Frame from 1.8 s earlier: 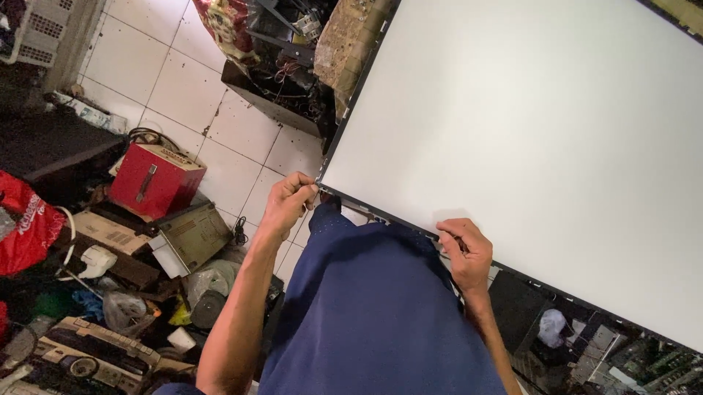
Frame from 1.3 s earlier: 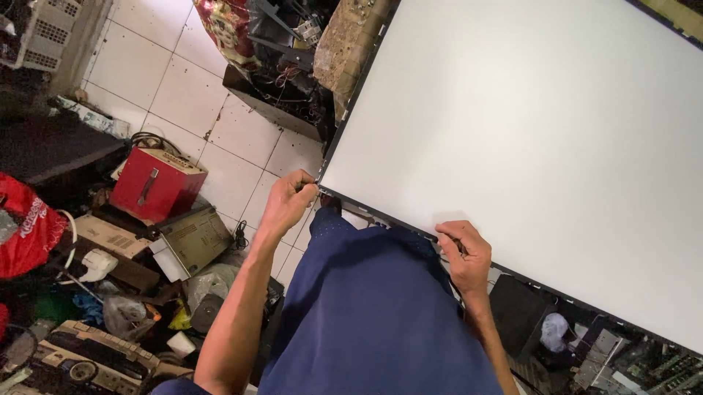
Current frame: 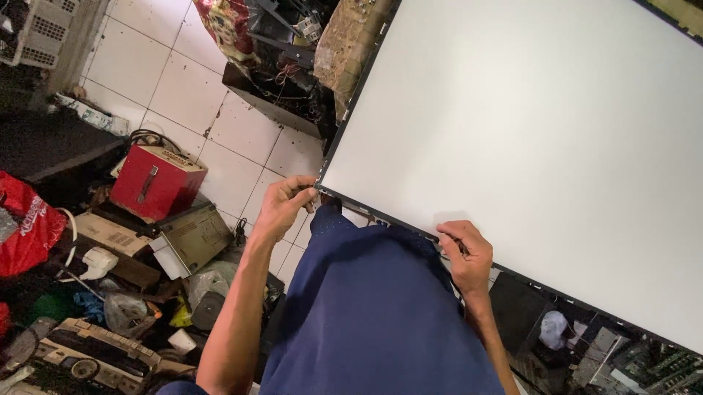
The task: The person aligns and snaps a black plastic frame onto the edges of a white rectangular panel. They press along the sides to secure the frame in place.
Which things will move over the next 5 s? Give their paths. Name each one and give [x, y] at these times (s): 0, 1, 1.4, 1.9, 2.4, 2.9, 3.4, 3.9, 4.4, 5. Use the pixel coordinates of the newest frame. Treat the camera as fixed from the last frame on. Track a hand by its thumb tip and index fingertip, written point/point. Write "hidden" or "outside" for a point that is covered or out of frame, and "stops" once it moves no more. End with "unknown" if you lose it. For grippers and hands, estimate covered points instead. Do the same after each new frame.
left hand: [314, 190]/[317, 184] [313, 191]/[318, 186] [314, 192]/[318, 187] [319, 179]/[320, 177] [322, 166]/[325, 171] [331, 150]/[333, 153] [319, 177]/[322, 181] [330, 142]/[322, 166] [325, 172]/[329, 171] [333, 141]/[336, 151]

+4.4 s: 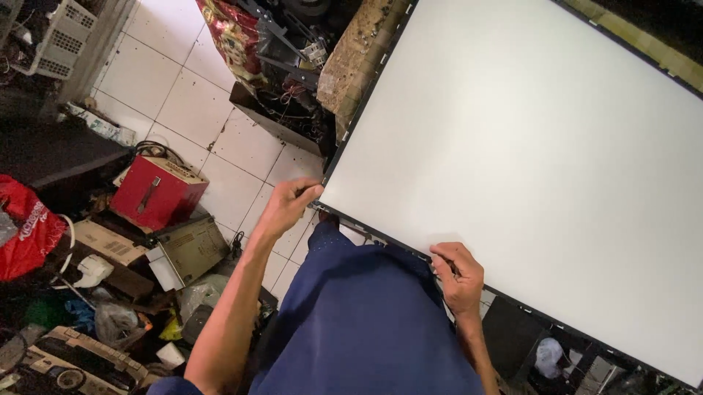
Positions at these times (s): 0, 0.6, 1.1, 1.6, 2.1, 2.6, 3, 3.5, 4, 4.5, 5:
left hand: [323, 188]/[326, 188] [331, 159]/[334, 169] [325, 171]/[327, 182] [314, 199]/[316, 200] [312, 206]/[317, 199] [313, 208]/[316, 202] [314, 205]/[316, 200] [313, 205]/[317, 201] [312, 200]/[317, 196] [315, 199]/[318, 198] [317, 191]/[319, 190]
right hand: [436, 253]/[431, 247] [434, 252]/[429, 246] [435, 253]/[430, 248] [435, 253]/[430, 246] [435, 253]/[431, 246] [435, 252]/[431, 246] [435, 252]/[429, 246] [423, 248]/[419, 241] [330, 206]/[325, 191] [329, 203]/[325, 177] [336, 196]/[331, 165]

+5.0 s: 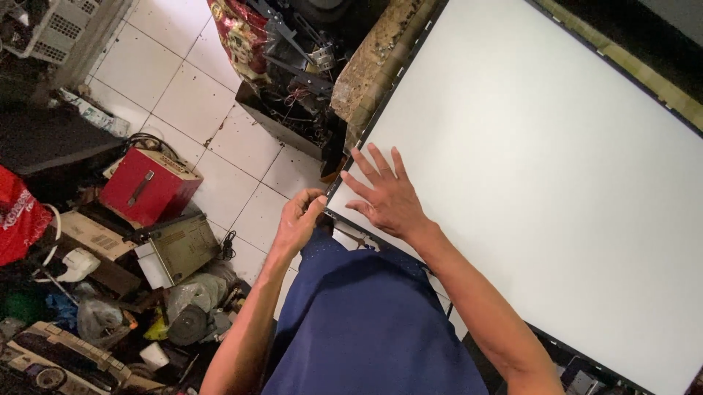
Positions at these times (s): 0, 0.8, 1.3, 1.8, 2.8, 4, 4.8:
black plastic frame around white panel: [536, 176] [536, 179] [534, 182] [556, 177] [548, 187] [546, 176] [546, 178]
left hand: [324, 199]/[326, 198] [349, 155]/[353, 155] [347, 157]/[351, 161] [363, 127]/[363, 126] [382, 93]/[382, 94] [385, 101]/[379, 100] [390, 80]/[391, 82]
right hand: [343, 205]/[340, 175] [367, 175]/[366, 149] [358, 164]/[360, 134] [378, 145]/[372, 124] [400, 130]/[394, 111] [397, 184]/[395, 158] [449, 245]/[458, 221]

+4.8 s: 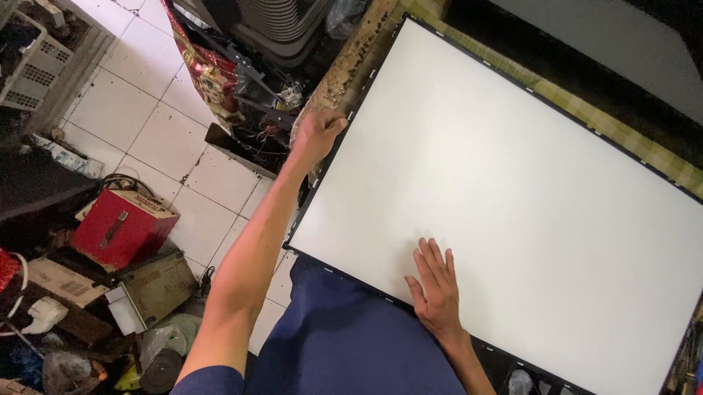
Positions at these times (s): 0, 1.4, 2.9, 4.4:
black plastic frame around white panel: [492, 207] [498, 210] [497, 205] [473, 196]
left hand: [346, 121]/[347, 122] [365, 81]/[349, 89] [335, 142]/[337, 130] [353, 119]/[353, 117]
right hand: [409, 275]/[415, 252] [425, 290]/[433, 271] [427, 289]/[434, 270] [425, 284]/[441, 263]

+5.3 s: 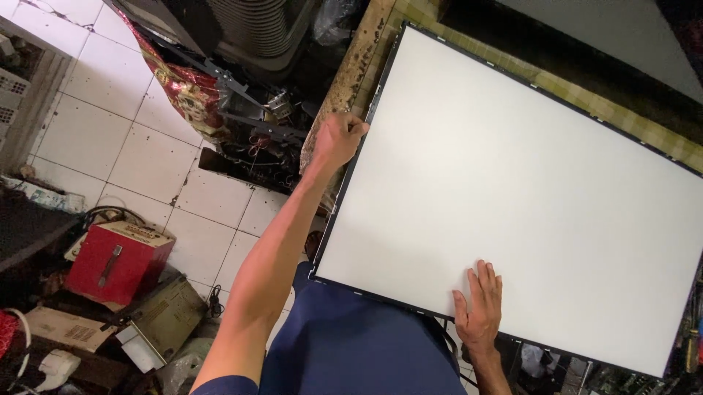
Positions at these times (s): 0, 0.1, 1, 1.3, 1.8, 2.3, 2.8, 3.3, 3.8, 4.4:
black plastic frame around white panel: [501, 200] [502, 202] [517, 202] [518, 203] [521, 200] stops
left hand: [364, 128]/[361, 135] [364, 127]/[358, 138] [382, 74]/[371, 82] [379, 73]/[374, 81] [380, 47]/[383, 54] [393, 24]/[393, 33] [398, 26]/[400, 24] [400, 17]/[397, 29] [391, 57]/[377, 59] [376, 106]/[358, 114]

